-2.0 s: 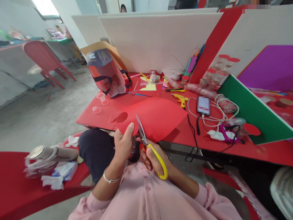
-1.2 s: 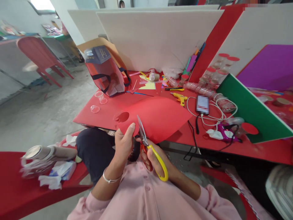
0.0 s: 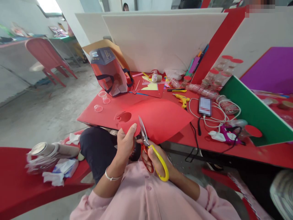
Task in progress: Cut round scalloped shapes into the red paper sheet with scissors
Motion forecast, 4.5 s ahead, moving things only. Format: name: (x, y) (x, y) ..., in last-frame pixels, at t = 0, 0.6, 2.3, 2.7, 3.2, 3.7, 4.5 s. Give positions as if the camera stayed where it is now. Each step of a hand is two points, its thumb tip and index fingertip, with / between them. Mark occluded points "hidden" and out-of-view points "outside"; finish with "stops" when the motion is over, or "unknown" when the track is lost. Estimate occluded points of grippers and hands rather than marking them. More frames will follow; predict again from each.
scissors with yellow and red handles: (149, 148) (149, 148) (145, 139) (142, 135) stops
red paper sheet: (157, 120) (158, 119) (152, 104) (145, 112) (141, 112) stops
left hand: (136, 124)/(134, 131) (136, 124)/(134, 130) (141, 114)/(136, 120) (134, 117)/(132, 123) (135, 122)/(133, 126) (135, 121)/(133, 126) (134, 122)/(131, 127)
right hand: (149, 147)/(136, 145) (150, 147)/(136, 145) (147, 132)/(137, 138) (142, 125)/(134, 136) (137, 127)/(136, 138) stops

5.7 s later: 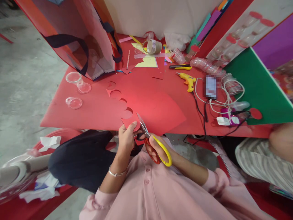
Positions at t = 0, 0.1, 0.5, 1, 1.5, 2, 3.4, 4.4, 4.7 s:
scissors with yellow and red handles: (151, 139) (151, 139) (151, 139) (152, 138) (153, 137) (154, 137) (145, 141) stops
left hand: (137, 121)/(135, 125) (137, 121)/(135, 125) (137, 122)/(135, 126) (137, 121)/(135, 126) (137, 121)/(136, 125) (138, 121)/(135, 126) (129, 120)/(125, 131) stops
right hand: (151, 135)/(140, 140) (151, 135)/(140, 139) (151, 134)/(141, 140) (151, 134)/(143, 140) (152, 133)/(144, 141) (154, 133)/(146, 141) (145, 137)/(136, 145) stops

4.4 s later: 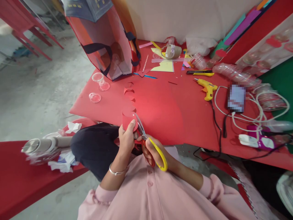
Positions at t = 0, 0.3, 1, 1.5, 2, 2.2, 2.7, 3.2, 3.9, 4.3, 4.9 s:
scissors with yellow and red handles: (147, 142) (148, 142) (149, 142) (149, 142) (149, 140) (149, 138) (149, 138) (150, 138) (152, 136) (155, 133) (158, 128)
red paper sheet: (154, 114) (155, 114) (156, 115) (156, 115) (156, 115) (156, 114) (156, 114) (157, 114) (158, 115) (161, 113) (163, 110)
left hand: (135, 119)/(132, 129) (136, 119)/(133, 130) (135, 120)/(131, 129) (135, 120)/(131, 130) (135, 119)/(131, 128) (136, 119)/(130, 128) (136, 119)/(131, 128) (136, 120)/(131, 129) (138, 118)/(133, 128) (142, 115)/(135, 124) (144, 111)/(137, 119)
right hand: (146, 138)/(139, 144) (147, 138)/(140, 145) (148, 139)/(141, 145) (149, 139)/(143, 145) (149, 137)/(140, 142) (149, 136)/(140, 141) (148, 135)/(140, 141) (149, 136)/(141, 141) (151, 134)/(142, 139) (155, 131)/(145, 137) (158, 126)/(147, 131)

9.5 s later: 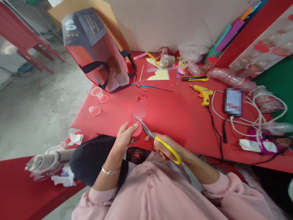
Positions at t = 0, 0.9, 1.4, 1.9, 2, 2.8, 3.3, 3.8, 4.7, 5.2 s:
scissors with yellow and red handles: (154, 139) (154, 138) (154, 139) (154, 139) (154, 139) (154, 139) (154, 138) (145, 139) (139, 137) (142, 135)
red paper sheet: (160, 120) (160, 119) (159, 119) (159, 121) (159, 120) (159, 121) (160, 122) (152, 124) (148, 124) (153, 121)
left hand: (141, 123)/(135, 130) (140, 123)/(135, 128) (140, 123)/(136, 128) (138, 124)/(135, 129) (138, 124)/(135, 128) (138, 125)/(136, 130) (131, 121)/(129, 121) (120, 118)/(124, 126) (123, 119)/(122, 125) (129, 117)/(128, 124)
right hand: (153, 139)/(146, 142) (152, 137)/(147, 143) (152, 137)/(146, 143) (153, 138)/(147, 144) (153, 138)/(146, 143) (153, 138)/(146, 144) (152, 137)/(145, 142) (142, 137)/(138, 140) (136, 136)/(132, 139) (138, 134)/(134, 137)

